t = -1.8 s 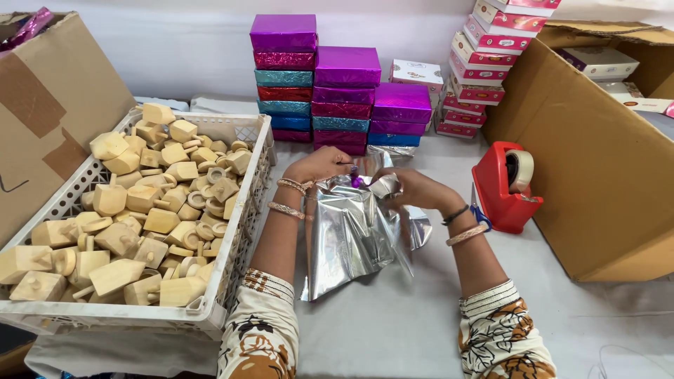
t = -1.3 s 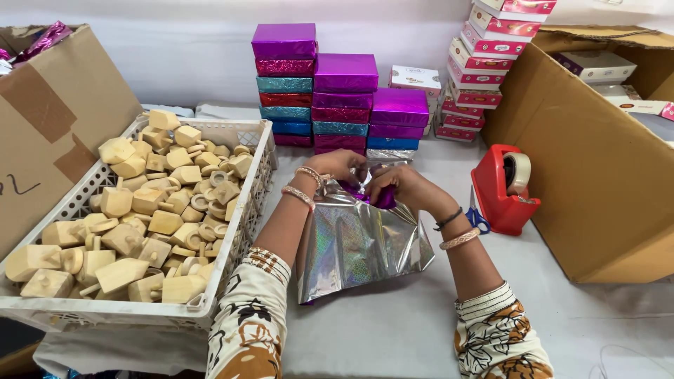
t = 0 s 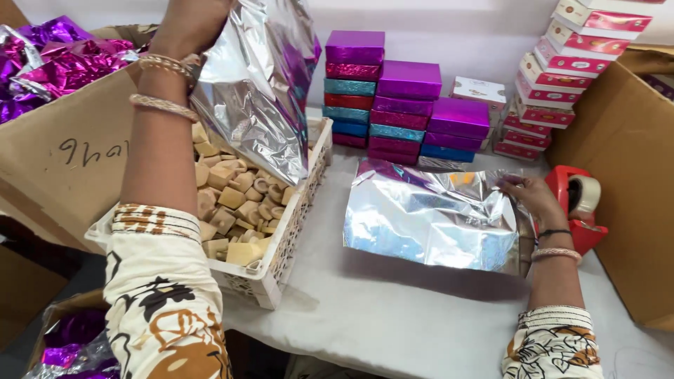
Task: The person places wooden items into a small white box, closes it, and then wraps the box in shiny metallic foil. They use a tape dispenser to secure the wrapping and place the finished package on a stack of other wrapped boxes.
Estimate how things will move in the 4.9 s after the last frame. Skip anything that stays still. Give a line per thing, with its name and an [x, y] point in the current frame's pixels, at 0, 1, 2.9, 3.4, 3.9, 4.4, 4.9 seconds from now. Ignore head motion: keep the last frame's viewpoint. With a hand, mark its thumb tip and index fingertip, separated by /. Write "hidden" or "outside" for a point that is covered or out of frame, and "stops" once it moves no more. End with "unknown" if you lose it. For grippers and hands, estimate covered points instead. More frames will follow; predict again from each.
purple and silver foil sheet: [437, 219] [439, 222] [439, 212] [434, 212] [421, 212] stops
purple and silver foil sheets: [258, 89] [252, 178] [286, 119] [251, 163] [266, 171] [272, 174] [268, 168]
left hand: [227, 2]/outside [290, 109]/[289, 104] [213, 28]/[214, 16] [204, 85]/[205, 80] [214, 134]/[190, 131] [226, 144]/[206, 138] [224, 133]/[196, 110]
right hand: [500, 183]/[499, 182] [486, 182]/[484, 179] [508, 194]/[515, 182] [510, 198]/[506, 191] [508, 191]/[512, 182] [432, 159]/[434, 150] [324, 158]/[324, 151]

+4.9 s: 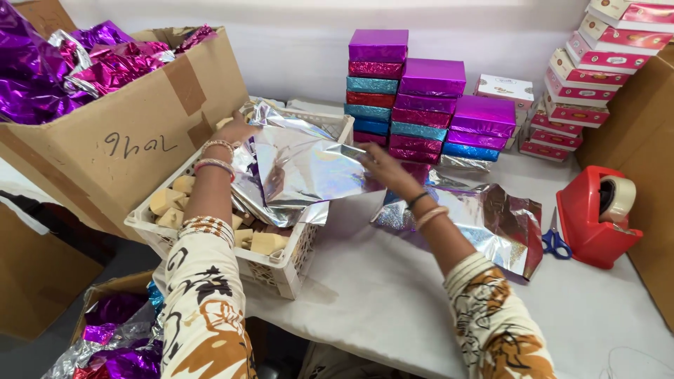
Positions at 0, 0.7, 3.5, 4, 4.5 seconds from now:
purple and silver foil sheet: [469, 219] [469, 219] [464, 219] [459, 217] [468, 204]
purple and silver foil sheets: [300, 166] [284, 148] hidden hidden hidden
left hand: [258, 132]/[232, 110] [259, 107]/[259, 42] unknown
right hand: [358, 157]/[357, 151] [347, 154]/[343, 149] [523, 193]/[523, 190] [521, 212]/[525, 190] [530, 186]/[540, 171]

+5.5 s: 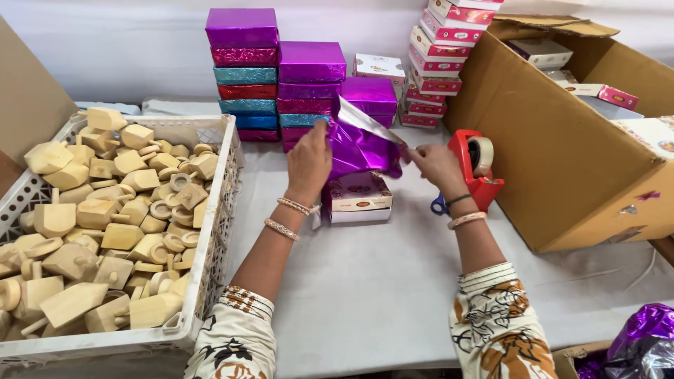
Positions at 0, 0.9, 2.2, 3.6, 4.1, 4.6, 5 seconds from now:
purple and silver foil sheet: [360, 142] [338, 144] [318, 146] [343, 217] [342, 221] [339, 217] [345, 225]
small white printed box: [359, 197] [359, 199] [363, 193] [385, 149] [354, 188] [352, 195] [354, 196]
left hand: [331, 141]/[327, 127] [336, 190]/[348, 188] [333, 194]/[340, 183] [322, 268]/[316, 245] [306, 185]/[299, 172] [295, 180]/[282, 165] [320, 168]/[315, 149]
right hand: [407, 152]/[413, 166] [376, 196]/[387, 188] [373, 181]/[372, 177] [391, 153]/[406, 130] [353, 212]/[342, 193] [353, 226]/[338, 202] [354, 230]/[337, 199]

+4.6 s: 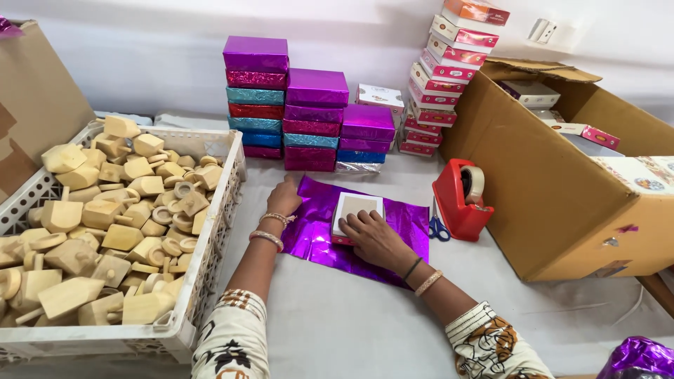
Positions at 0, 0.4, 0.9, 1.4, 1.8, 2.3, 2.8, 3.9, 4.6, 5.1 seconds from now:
purple and silver foil sheet: [342, 237] [348, 245] [370, 249] [375, 244] [365, 236] [370, 241] [370, 241] [367, 245] [373, 238] [372, 231]
small white printed box: [357, 216] [359, 217] [361, 238] hidden hidden hidden hidden hidden hidden hidden
left hand: [300, 198]/[289, 183] [327, 187]/[323, 169] [365, 189]/[362, 175] [369, 216]/[366, 205] [372, 247]/[375, 236] [364, 240]/[346, 209] [383, 250]/[359, 215] [352, 234]/[362, 216] [352, 232]/[363, 214] [357, 233]/[357, 213]
right hand: [356, 247]/[344, 221] [357, 251]/[343, 218] [362, 239]/[366, 233] [372, 195]/[371, 185] [373, 200]/[375, 188] [370, 212]/[370, 201] [371, 208]/[368, 197] [367, 206]/[371, 194] [397, 204]/[401, 201] [386, 184]/[389, 181]

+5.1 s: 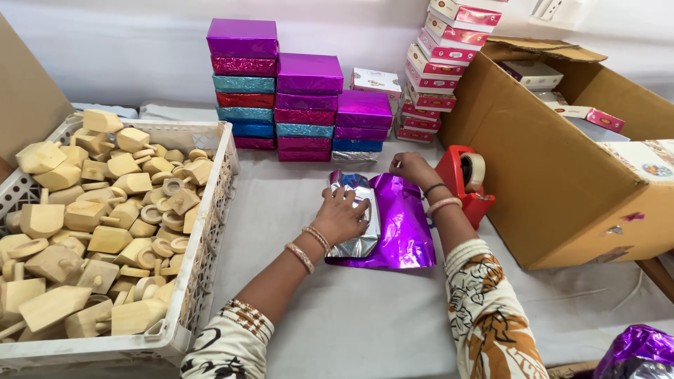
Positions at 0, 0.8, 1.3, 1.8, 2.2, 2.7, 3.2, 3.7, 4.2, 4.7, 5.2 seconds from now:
purple and silver foil sheet: [379, 221] [384, 223] [367, 228] [360, 227] [360, 227] [355, 223] [354, 222] [354, 218] [355, 216] [357, 210] [366, 194]
left hand: [364, 224]/[364, 203] [375, 231]/[369, 199] [374, 234]/[359, 193] [371, 226]/[357, 179] [364, 228]/[357, 181] [335, 204]/[349, 189] [335, 205]/[346, 198] [338, 205]/[345, 204] [340, 203]/[345, 202] [336, 199]/[341, 202] [349, 202]/[354, 198]
right hand: [392, 172]/[394, 169] [403, 188]/[403, 175] [363, 186]/[361, 172] [353, 189]/[356, 179] [350, 193]/[353, 181] [350, 198]/[351, 188] [360, 205]/[363, 198] [381, 254]/[383, 245] [366, 237]/[374, 221] [328, 235]/[328, 217] [385, 215]/[379, 193]

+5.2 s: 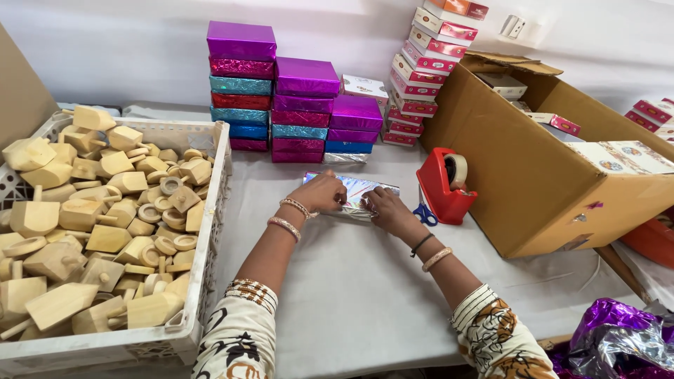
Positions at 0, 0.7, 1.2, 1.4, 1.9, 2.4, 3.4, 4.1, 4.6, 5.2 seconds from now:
left hand: [337, 206]/[341, 202] [341, 205]/[342, 197] [323, 199]/[336, 192] [324, 195]/[331, 191] [326, 183]/[324, 181] [352, 209]/[345, 206] [355, 206]/[345, 193] [358, 203]/[326, 178] [343, 184]/[333, 167] [342, 202]/[356, 190]
right hand: [372, 218]/[365, 196] [363, 200]/[365, 194] [362, 201]/[360, 193] [362, 203]/[360, 195] [352, 202]/[360, 193] [361, 192]/[360, 184] [362, 188]/[358, 184] [356, 197]/[355, 193] [352, 202]/[351, 199] [369, 198]/[367, 192]

